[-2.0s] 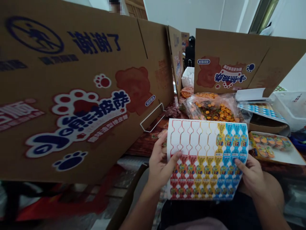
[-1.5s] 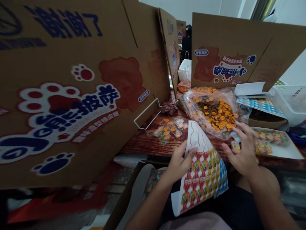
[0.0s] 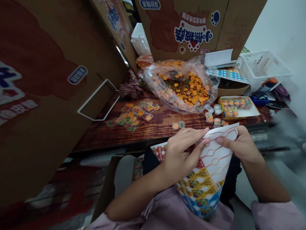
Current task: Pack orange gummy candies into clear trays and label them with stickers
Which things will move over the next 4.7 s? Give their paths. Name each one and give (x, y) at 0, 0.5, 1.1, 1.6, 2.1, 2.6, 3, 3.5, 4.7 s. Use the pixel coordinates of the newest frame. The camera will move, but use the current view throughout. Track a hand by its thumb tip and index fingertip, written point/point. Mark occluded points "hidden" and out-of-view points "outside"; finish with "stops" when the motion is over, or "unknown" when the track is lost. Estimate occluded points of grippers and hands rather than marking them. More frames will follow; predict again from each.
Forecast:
colorful sticker sheet: (203, 169) (202, 176) (203, 174) (200, 174) (205, 173) (222, 185) (221, 183) (228, 181) (224, 183)
left hand: (207, 140)/(214, 132) (206, 134)/(213, 129) (205, 133)/(209, 131) (205, 137)/(210, 136) (207, 134)/(208, 136) (204, 132)/(207, 132) (205, 134)/(209, 132) (212, 143)/(222, 136) (220, 142)/(224, 145)
right hand: (215, 140)/(213, 134) (217, 142)/(210, 132) (215, 136)/(211, 128) (217, 133)/(214, 126) (224, 130)/(220, 127) (222, 133)/(217, 129) (222, 132)/(217, 130) (221, 135)/(217, 133) (223, 146)/(227, 156)

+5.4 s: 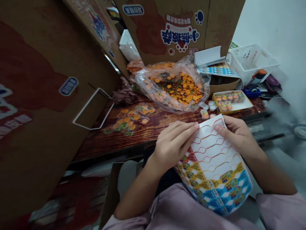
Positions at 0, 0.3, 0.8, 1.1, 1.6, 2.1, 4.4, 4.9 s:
colorful sticker sheet: (213, 166) (211, 166) (206, 164) (202, 162) (197, 153) (195, 154) (183, 135) (184, 137)
left hand: (193, 134)/(201, 129) (197, 130)/(201, 125) (198, 122)/(199, 121) (202, 127)/(198, 123) (196, 129)/(197, 123) (204, 125)/(206, 121) (200, 72)/(205, 79) (194, 78)/(192, 80)
right hand: (213, 127)/(209, 127) (211, 126)/(211, 127) (211, 117)/(202, 123) (211, 130)/(213, 131) (215, 131)/(217, 135) (214, 127)/(218, 133) unknown

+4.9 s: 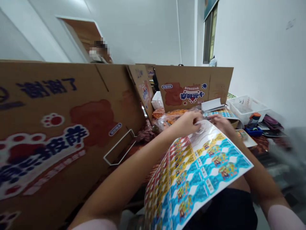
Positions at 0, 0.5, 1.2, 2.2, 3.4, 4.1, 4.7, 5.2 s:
colorful sticker sheet: (191, 172) (159, 173) (133, 164) (132, 157) (172, 152) (173, 160) stops
white lattice of sticker trim: hidden hidden (149, 152) (143, 147) (174, 142) (173, 148) stops
left hand: (199, 127)/(198, 128) (164, 136)/(161, 141) (117, 134)/(113, 140) (141, 188)/(132, 180) (166, 159)/(164, 148) (170, 156)/(169, 151) stops
right hand: (222, 112)/(220, 112) (172, 138)/(175, 140) (162, 148)/(160, 156) (150, 137)/(148, 147) (172, 135)/(172, 140) (175, 147)/(175, 152) (176, 148)/(176, 152) (173, 150)/(171, 155)

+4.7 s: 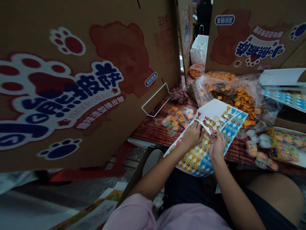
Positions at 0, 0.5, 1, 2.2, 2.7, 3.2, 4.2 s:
colorful sticker sheet: (207, 137) (208, 136) (208, 146) (211, 159) (211, 146) (223, 178) (213, 159)
white lattice of sticker trim: (209, 127) (209, 127) (215, 139) (239, 169) (236, 176) (238, 185) (251, 198)
left hand: (202, 133)/(201, 125) (203, 133)/(202, 122) (202, 115)/(200, 112) (214, 129)/(207, 126) (196, 122)/(189, 125) (239, 150)/(249, 147) (224, 124)/(219, 126)
right hand: (217, 130)/(214, 134) (213, 131)/(208, 135) (220, 143)/(216, 146) (254, 189)/(244, 195) (263, 202)/(251, 205) (252, 178)/(245, 188) (284, 216)/(274, 228)

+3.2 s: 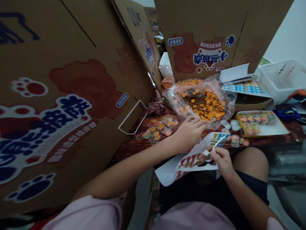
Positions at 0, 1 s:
colorful sticker sheet: (191, 160) (189, 151)
white lattice of sticker trim: (203, 161) (218, 169)
left hand: (199, 135)/(208, 130) (190, 119)/(189, 123)
right hand: (210, 152)/(211, 162) (239, 171)/(236, 183)

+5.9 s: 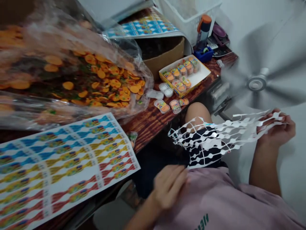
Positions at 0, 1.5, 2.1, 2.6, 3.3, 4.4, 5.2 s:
white lattice of sticker trim: (220, 137) (181, 163) (153, 161) (153, 160) (170, 155) (167, 176) (159, 176)
single red candy-shaped sticker: hidden (187, 155) (176, 153) (178, 152) (165, 158) (188, 161) (192, 151)
left hand: (200, 178)/(196, 166) (176, 154)/(185, 158) (179, 161)/(184, 168) (177, 160)/(182, 151) (153, 161)/(168, 157) (176, 169)/(182, 167) (190, 175)/(175, 159)
right hand: (284, 117)/(278, 122) (171, 87)/(177, 91) (183, 156)/(176, 158) (186, 150)/(180, 156) (201, 130)/(203, 131) (189, 151)/(189, 153) (193, 147)/(194, 147)

